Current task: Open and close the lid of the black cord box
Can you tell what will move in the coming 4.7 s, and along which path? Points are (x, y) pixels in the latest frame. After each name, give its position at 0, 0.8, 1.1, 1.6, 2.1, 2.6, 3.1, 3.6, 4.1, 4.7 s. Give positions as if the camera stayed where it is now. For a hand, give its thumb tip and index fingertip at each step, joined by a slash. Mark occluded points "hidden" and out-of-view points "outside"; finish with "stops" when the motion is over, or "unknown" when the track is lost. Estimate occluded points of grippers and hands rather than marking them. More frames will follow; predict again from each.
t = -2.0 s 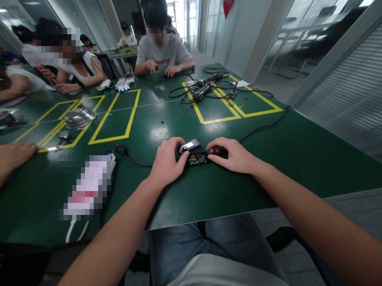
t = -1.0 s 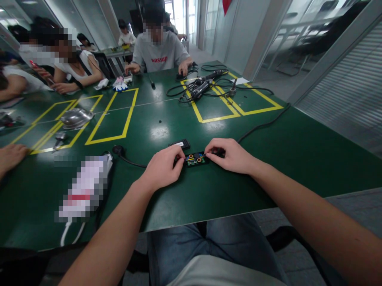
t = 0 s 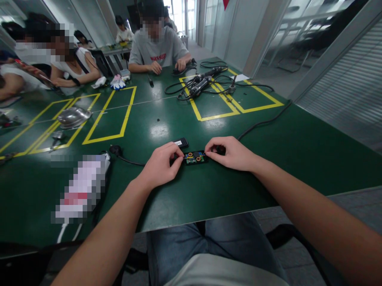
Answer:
black cord box lid with white label: (178, 144) (178, 144) (178, 144) (178, 144) (176, 144) (176, 144) (176, 144) (187, 145) (191, 156) (193, 156)
left hand: (180, 158)/(181, 161) (181, 160)/(185, 158) (181, 160)/(185, 162) (179, 153)/(181, 157) (170, 148)/(172, 141) (172, 149)/(173, 141) (172, 149)/(173, 141) (183, 151)/(185, 142) (191, 162)/(194, 152) (192, 164)/(194, 153)
right hand: (206, 153)/(206, 157) (205, 154)/(205, 157) (205, 154)/(206, 158) (205, 155)/(206, 158) (205, 155)/(205, 157) (204, 156)/(204, 157) (203, 156)/(202, 158) (213, 157)/(203, 146) (202, 157)/(200, 153) (201, 159)/(202, 154)

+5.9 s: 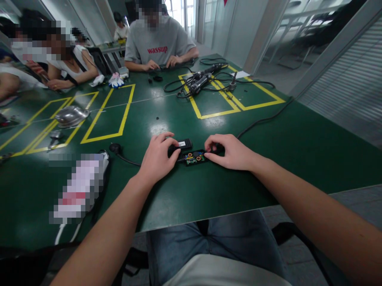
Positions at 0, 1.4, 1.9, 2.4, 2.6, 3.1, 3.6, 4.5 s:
black cord box lid with white label: (181, 145) (182, 145) (180, 145) (194, 155) (194, 155) (194, 156) (185, 144) (180, 144)
left hand: (177, 150)/(177, 149) (181, 157)/(180, 162) (178, 148)/(179, 140) (194, 161)/(196, 152) (194, 162)/(196, 152) (193, 162)/(195, 151) (183, 151)/(181, 143) (183, 160)/(181, 161)
right hand: (204, 155)/(207, 153) (207, 153)/(209, 157) (208, 152)/(208, 154) (208, 148)/(205, 150) (205, 150)/(203, 152) (204, 151)/(204, 153) (205, 151)/(208, 152) (205, 155)/(206, 156)

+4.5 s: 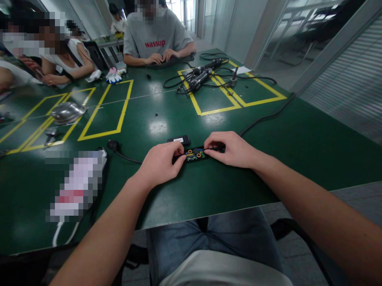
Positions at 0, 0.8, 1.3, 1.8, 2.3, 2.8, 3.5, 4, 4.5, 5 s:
black cord box lid with white label: (178, 141) (178, 141) (178, 141) (195, 151) (194, 152) (194, 153) (180, 141) stops
left hand: (183, 157)/(181, 159) (179, 156)/(179, 160) (177, 146)/(177, 137) (194, 156)/(194, 146) (194, 159)/(195, 149) (194, 160)/(195, 150) (180, 150)/(178, 150) (184, 157)/(183, 159) (182, 154)/(182, 159) (181, 156)/(182, 159)

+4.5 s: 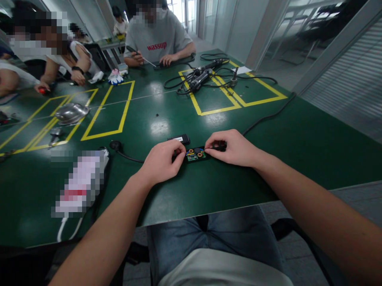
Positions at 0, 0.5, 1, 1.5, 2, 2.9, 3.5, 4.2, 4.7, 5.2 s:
black cord box lid with white label: (179, 140) (179, 140) (179, 140) (179, 140) (178, 141) (194, 152) stops
left hand: (182, 154)/(182, 158) (181, 155)/(183, 158) (182, 157)/(180, 160) (178, 147)/(179, 150) (175, 147)/(173, 126) (193, 159)/(196, 148) stops

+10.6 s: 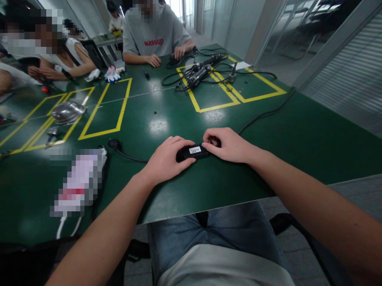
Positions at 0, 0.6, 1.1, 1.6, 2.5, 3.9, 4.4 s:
black cord box lid with white label: (193, 150) (193, 150) (180, 140) (182, 139) (182, 139) (194, 150) (187, 137)
left hand: (193, 160)/(194, 148) (194, 158)/(194, 148) (176, 145)/(177, 139) (183, 157)/(182, 158) (179, 155)/(179, 158) (192, 157)/(196, 147) (183, 145)/(185, 137)

